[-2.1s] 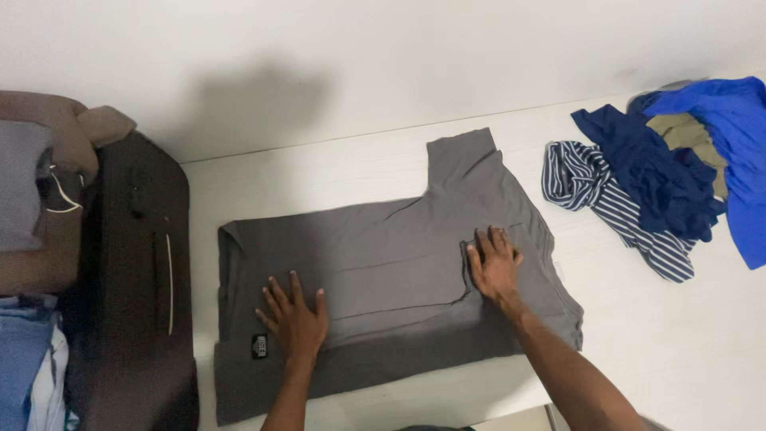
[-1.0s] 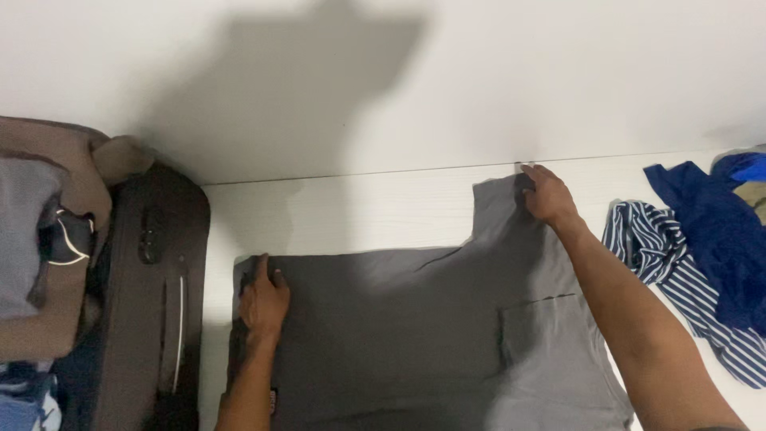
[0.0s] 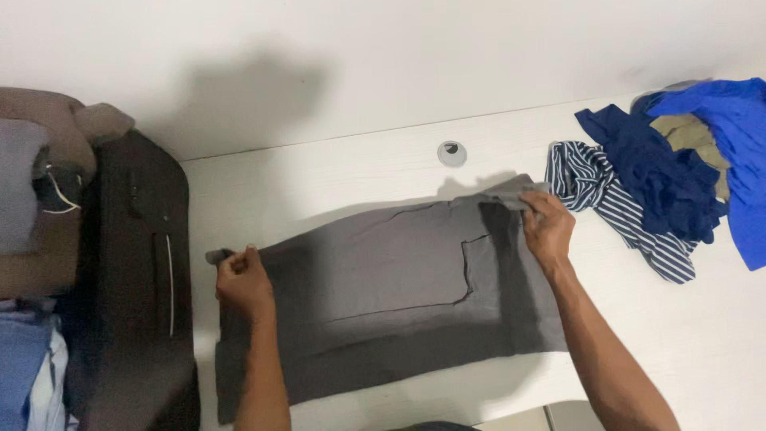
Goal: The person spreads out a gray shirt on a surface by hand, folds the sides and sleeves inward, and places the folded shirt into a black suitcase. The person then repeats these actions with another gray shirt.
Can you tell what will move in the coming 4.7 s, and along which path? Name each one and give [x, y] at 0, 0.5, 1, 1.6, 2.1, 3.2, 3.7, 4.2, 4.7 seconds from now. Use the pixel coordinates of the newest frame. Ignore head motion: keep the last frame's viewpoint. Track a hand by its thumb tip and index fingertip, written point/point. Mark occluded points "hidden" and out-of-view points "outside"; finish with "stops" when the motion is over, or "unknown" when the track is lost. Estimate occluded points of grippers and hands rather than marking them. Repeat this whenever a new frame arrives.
gray T-shirt: [395, 287] [402, 300] [400, 309] [401, 311] [405, 319] [413, 334] [413, 334] [419, 335] [419, 337]
left hand: [250, 250]/[247, 258] [254, 292]/[248, 296] [230, 306]/[229, 309] [225, 318]/[228, 322] [234, 322]/[200, 325] [335, 312]/[316, 283] [330, 320]/[309, 293] [301, 320]/[297, 306] [297, 331]/[293, 329]
right hand: [526, 210]/[521, 194] [514, 308]/[513, 289] [507, 312]/[512, 289] [495, 300]/[499, 297] [498, 305]/[496, 300] [439, 304]/[451, 269] [458, 306]/[469, 272] [438, 308]/[435, 290] [472, 288]/[469, 273]

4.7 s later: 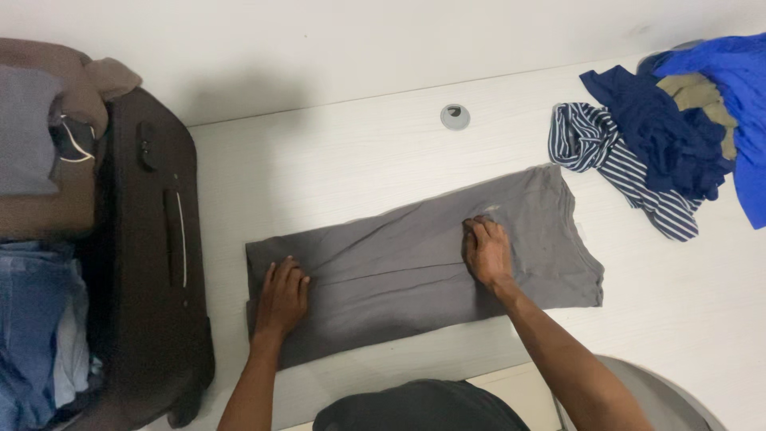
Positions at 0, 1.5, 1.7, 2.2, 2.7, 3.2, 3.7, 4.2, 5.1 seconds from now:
left hand: [305, 277]/[301, 276] [316, 272]/[288, 247] [312, 271]/[282, 247] [323, 279]/[298, 255] [317, 271]/[293, 251] [319, 271]/[289, 250] [328, 258]/[306, 232] [301, 241]/[273, 221] [266, 263]/[258, 240]
right hand: [471, 235]/[467, 221] [531, 254]/[559, 239] [530, 260]/[558, 246] [511, 269]/[537, 249] [540, 247]/[565, 239] [556, 253]/[561, 257] [503, 231]/[526, 209] [476, 226]/[489, 202] [272, 357]/[261, 337]

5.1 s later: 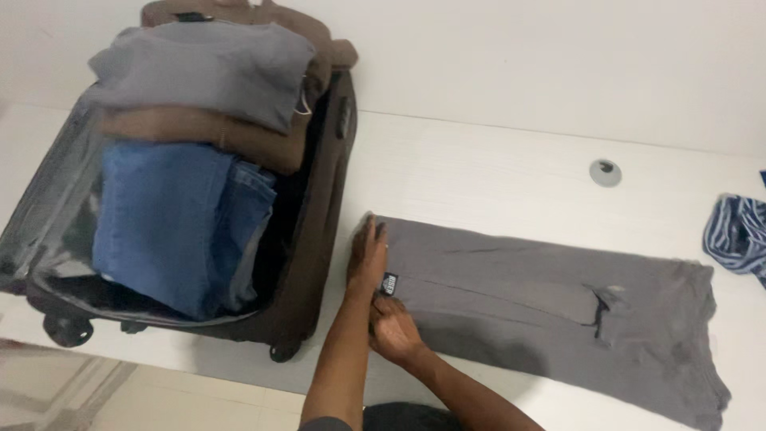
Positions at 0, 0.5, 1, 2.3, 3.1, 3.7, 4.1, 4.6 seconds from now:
gray T-shirt: [539, 311] [545, 306] [563, 305] [599, 343] [608, 325] [609, 318] [617, 311] [617, 309]
left hand: [384, 246]/[382, 225] [383, 243]/[383, 224] [446, 223]/[421, 192] [676, 325]/[691, 304] [672, 275]/[665, 271] [587, 272]/[594, 264] [510, 252]/[530, 251] [515, 243]/[523, 243]
right hand: [369, 331]/[367, 309] [362, 319]/[365, 314] [443, 291]/[446, 282] outside [650, 360]/[686, 364] [594, 362]/[617, 348] [523, 367]/[530, 356] [531, 367]/[531, 353]

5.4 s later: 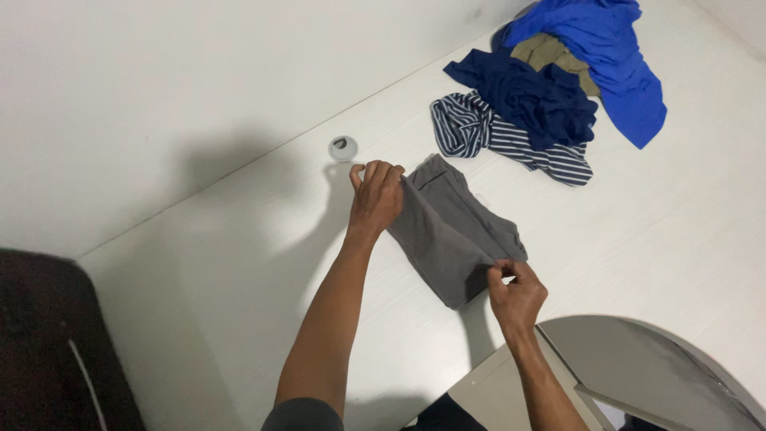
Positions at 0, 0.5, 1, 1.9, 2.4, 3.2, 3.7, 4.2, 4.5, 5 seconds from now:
gray T-shirt: [455, 237] [457, 233] [456, 228] [450, 231] [442, 225] [445, 239] [405, 264] [402, 263] stops
left hand: [395, 181]/[402, 173] [441, 164]/[445, 160] [433, 189]/[412, 169] [447, 242]/[442, 215] [486, 298]/[480, 246] [404, 210]/[420, 216] [349, 256]/[351, 268] [381, 259]/[356, 241] [381, 261]/[352, 243] [342, 272]/[329, 276]
right hand: [494, 267]/[496, 261] [521, 258]/[525, 255] [494, 260]/[509, 244] [456, 259]/[473, 237] [505, 255]/[528, 245] [502, 218]/[480, 225] [449, 239]/[460, 235] [425, 246]/[439, 223] [420, 251]/[438, 224] [438, 243]/[455, 245]

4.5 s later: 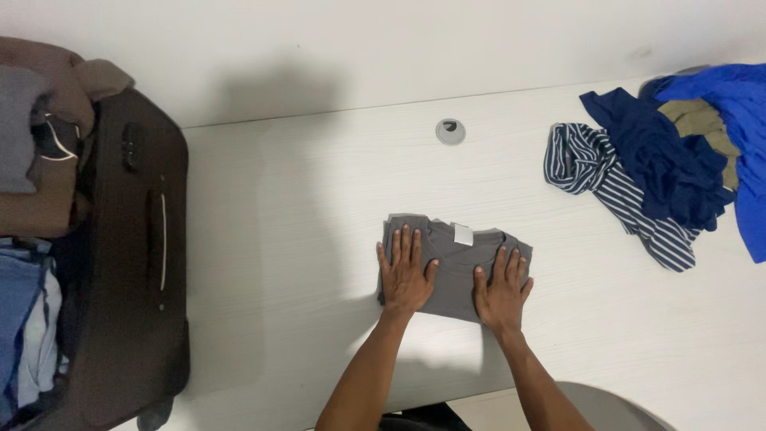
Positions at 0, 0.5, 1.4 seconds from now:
gray T-shirt: [456, 271] [448, 271] [221, 271]
left hand: [435, 260]/[415, 231] [394, 254]/[379, 253] [109, 293]/[106, 289]
right hand: [478, 268]/[506, 250] [496, 268]/[510, 277] [284, 232]/[304, 242]

